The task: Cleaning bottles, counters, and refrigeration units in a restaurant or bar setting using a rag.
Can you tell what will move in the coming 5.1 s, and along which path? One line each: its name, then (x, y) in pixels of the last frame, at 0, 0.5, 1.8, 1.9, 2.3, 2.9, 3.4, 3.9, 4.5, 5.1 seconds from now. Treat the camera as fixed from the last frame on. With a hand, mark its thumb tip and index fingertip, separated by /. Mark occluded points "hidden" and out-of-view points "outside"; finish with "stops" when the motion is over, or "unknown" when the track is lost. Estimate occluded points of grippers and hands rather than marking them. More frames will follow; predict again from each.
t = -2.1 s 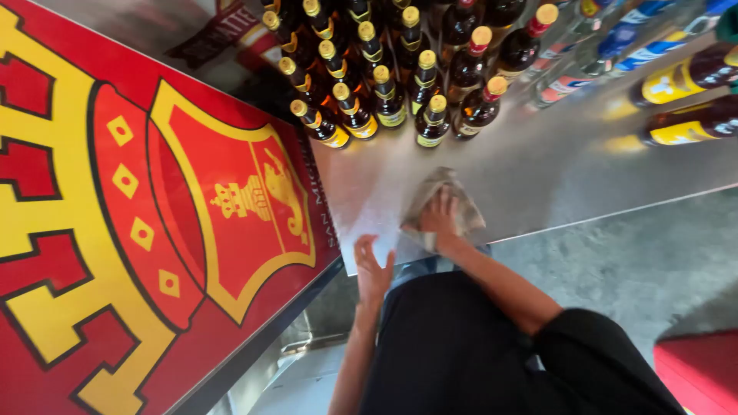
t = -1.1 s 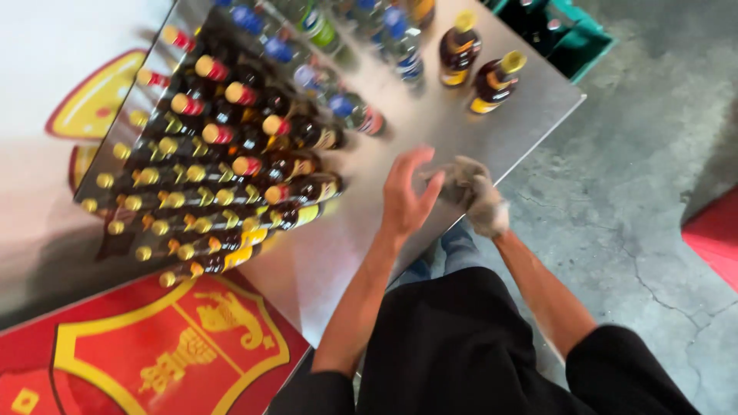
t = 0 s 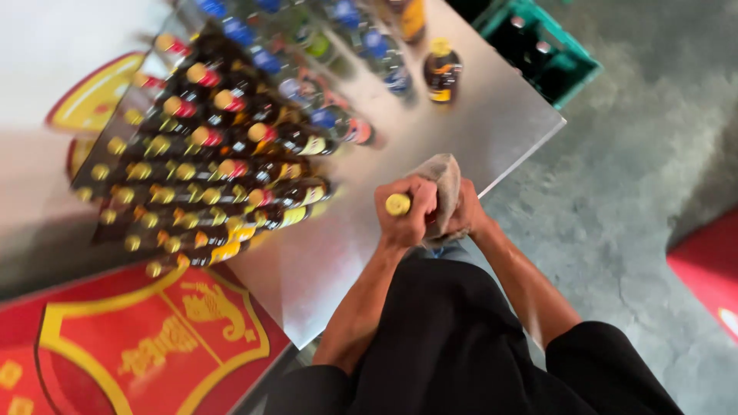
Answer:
grey cleaning rag: (444, 190) (411, 213) (302, 205) (293, 203) (291, 169) (315, 174) (297, 191) (306, 199) (327, 203) (324, 205)
brown liquor bottle with yellow label: (417, 207) (383, 213) (395, 227) (395, 221) (381, 206) (380, 195) (399, 221) (370, 197) (397, 216) (377, 213)
left hand: (427, 184)/(423, 207) (330, 244)/(325, 238) (333, 286)/(350, 229) (331, 281)/(351, 222) (371, 274)/(354, 228) (368, 248)/(351, 207) (369, 281)/(375, 227) (364, 246)/(348, 215) (368, 264)/(366, 225) (331, 245)/(286, 212)
right hand: (427, 222)/(425, 186) (401, 186)/(379, 193) (280, 186)/(271, 187) (269, 182)/(263, 179) (280, 175)/(272, 162) (306, 178)/(302, 173) (291, 185)/(271, 163) (293, 216)/(286, 207) (325, 218)/(316, 204) (310, 232)/(304, 223)

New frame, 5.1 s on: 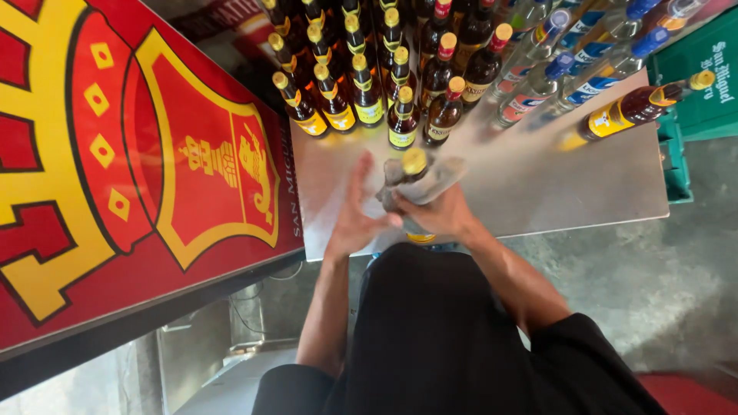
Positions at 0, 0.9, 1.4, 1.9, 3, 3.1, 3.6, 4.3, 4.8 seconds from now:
grey cleaning rag: (429, 184) (425, 176) (423, 180) (415, 173) (444, 205) (443, 201) (430, 207) (446, 222) (458, 228)
brown liquor bottle with yellow label: (417, 198) (407, 198) (416, 201) (419, 199) (400, 211) (405, 215) (382, 200) (330, 153) (322, 143)
left hand: (408, 226)/(380, 159) (424, 175)/(411, 198) (436, 182)/(420, 199) (438, 178)/(422, 195) (374, 203)/(371, 219) (369, 215)/(368, 227) (358, 187)/(361, 202) (324, 123)/(325, 130) (315, 117)/(315, 128)
right hand: (395, 198)/(396, 186) (399, 204)/(398, 181) (410, 205)/(412, 196) (414, 204)/(413, 196) (445, 198)/(422, 196) (441, 196)/(419, 199) (423, 184)/(400, 195) (439, 196)/(434, 212) (453, 204)/(446, 213)

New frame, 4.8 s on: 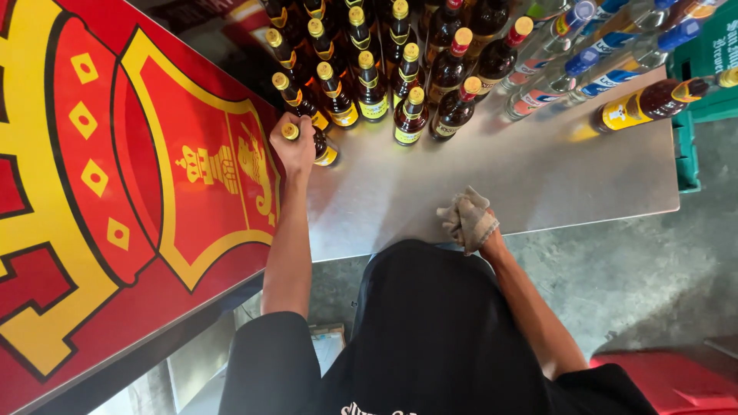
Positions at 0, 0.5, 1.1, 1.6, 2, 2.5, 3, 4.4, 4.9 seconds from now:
grey cleaning rag: (468, 219) (467, 219) (466, 220) (468, 188) (421, 153) (681, 106) (680, 141) (502, 168) (496, 166)
brown liquor bottle with yellow label: (316, 146) (309, 147) (313, 144) (320, 116) stops
brown liquor bottle with yellow label: (646, 105) (646, 105) (646, 105) (646, 105) (646, 105) (646, 105) outside (512, 209) (458, 180)
left hand: (305, 118)/(306, 129) (299, 118)/(300, 132) (307, 122)/(293, 122) (322, 197)/(304, 197) (407, 182)/(403, 176) (729, 63)/outside outside (550, 230)/(514, 239) (395, 170)/(394, 174)
right hand: (461, 195)/(454, 204) (461, 199)/(457, 203) (462, 214)/(459, 213) (420, 201)/(427, 167) (407, 189)/(398, 157) (638, 117)/(660, 85) (717, 164)/(708, 134) (490, 216)/(479, 150) (507, 163)/(469, 146)

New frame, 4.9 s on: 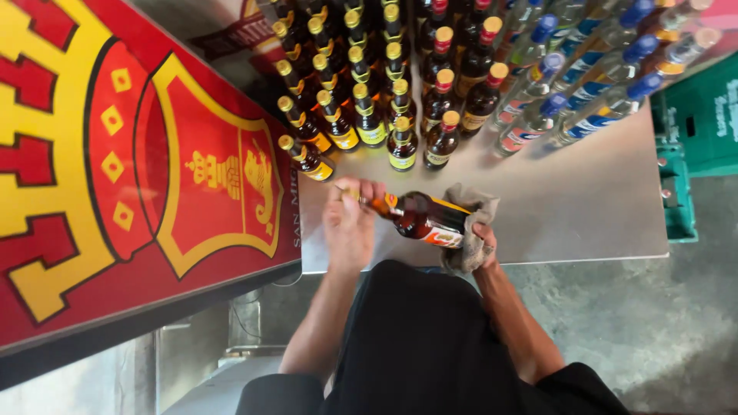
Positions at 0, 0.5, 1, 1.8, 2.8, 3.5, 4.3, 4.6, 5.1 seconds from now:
grey cleaning rag: (470, 225) (427, 221) (431, 232) (465, 226) (445, 172) (424, 223) (432, 230) (436, 225) (456, 256)
brown liquor bottle with yellow label: (417, 217) (399, 236) (414, 257) (416, 209) (429, 241) (387, 195) (403, 204) (390, 186) (368, 162)
left hand: (360, 191)/(360, 196) (414, 226)/(406, 243) (424, 280)/(387, 283) (449, 232)/(412, 179) (427, 271)/(450, 237) (421, 224)/(383, 179) (393, 205)/(382, 185) (386, 183)/(380, 173) (369, 162)/(366, 155)
right hand: (479, 223)/(451, 204) (404, 262)/(409, 205) (441, 241)/(426, 243) (472, 208)/(454, 199) (459, 139)/(437, 142) (420, 226)/(412, 202) (439, 198)/(408, 208) (427, 222)/(433, 223) (450, 247)/(450, 241)

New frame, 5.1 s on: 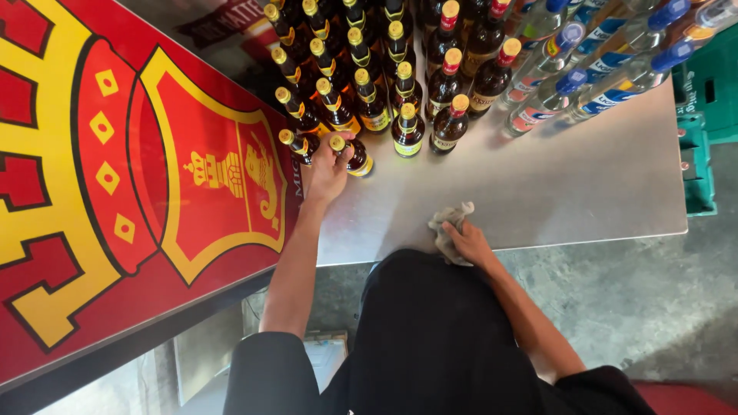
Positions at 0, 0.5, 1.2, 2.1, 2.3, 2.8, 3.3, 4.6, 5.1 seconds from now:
grey cleaning rag: (451, 231) (457, 236) (455, 221) (389, 191) (367, 189) (497, 169) (684, 150) (629, 194) (527, 195)
brown liquor bottle with yellow label: (352, 156) (349, 153) (351, 138) (408, 130) stops
left hand: (352, 148)/(348, 139) (350, 146)/(347, 135) (348, 132)/(343, 115) (383, 271)/(384, 266) (380, 270)/(380, 263) (412, 255)/(410, 238) (421, 253)/(421, 226) (566, 216)/(602, 176) (479, 246)/(491, 214)
right hand: (445, 223)/(444, 215) (451, 229)/(459, 227) (452, 232)/(448, 218) (373, 226)/(365, 198) (354, 221)/(342, 200) (470, 190)/(471, 164) (648, 137)/(673, 117) (585, 197)/(607, 168) (492, 222)/(497, 197)

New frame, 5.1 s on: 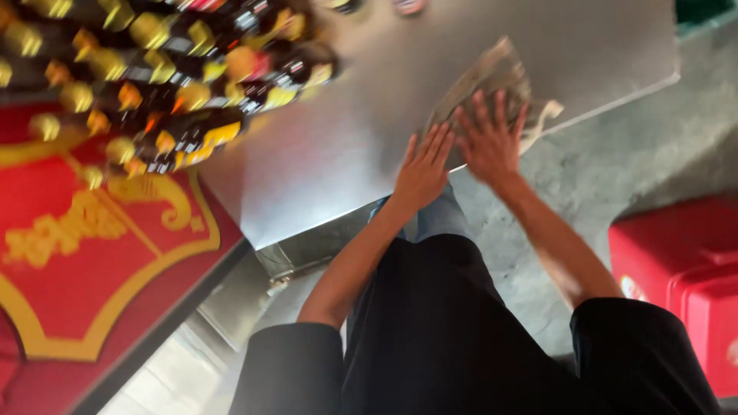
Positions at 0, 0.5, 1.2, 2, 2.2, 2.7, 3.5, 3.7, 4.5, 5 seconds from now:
grey cleaning rag: (490, 101) (297, 183) (290, 332) hidden hidden hidden hidden hidden hidden hidden
left hand: (446, 170)/(451, 132) (330, 240)/(297, 218) outside outside outside outside outside outside outside outside
right hand: (457, 140)/(458, 110) (308, 214)/(285, 206) (307, 361)/(284, 358) outside outside outside outside outside outside outside

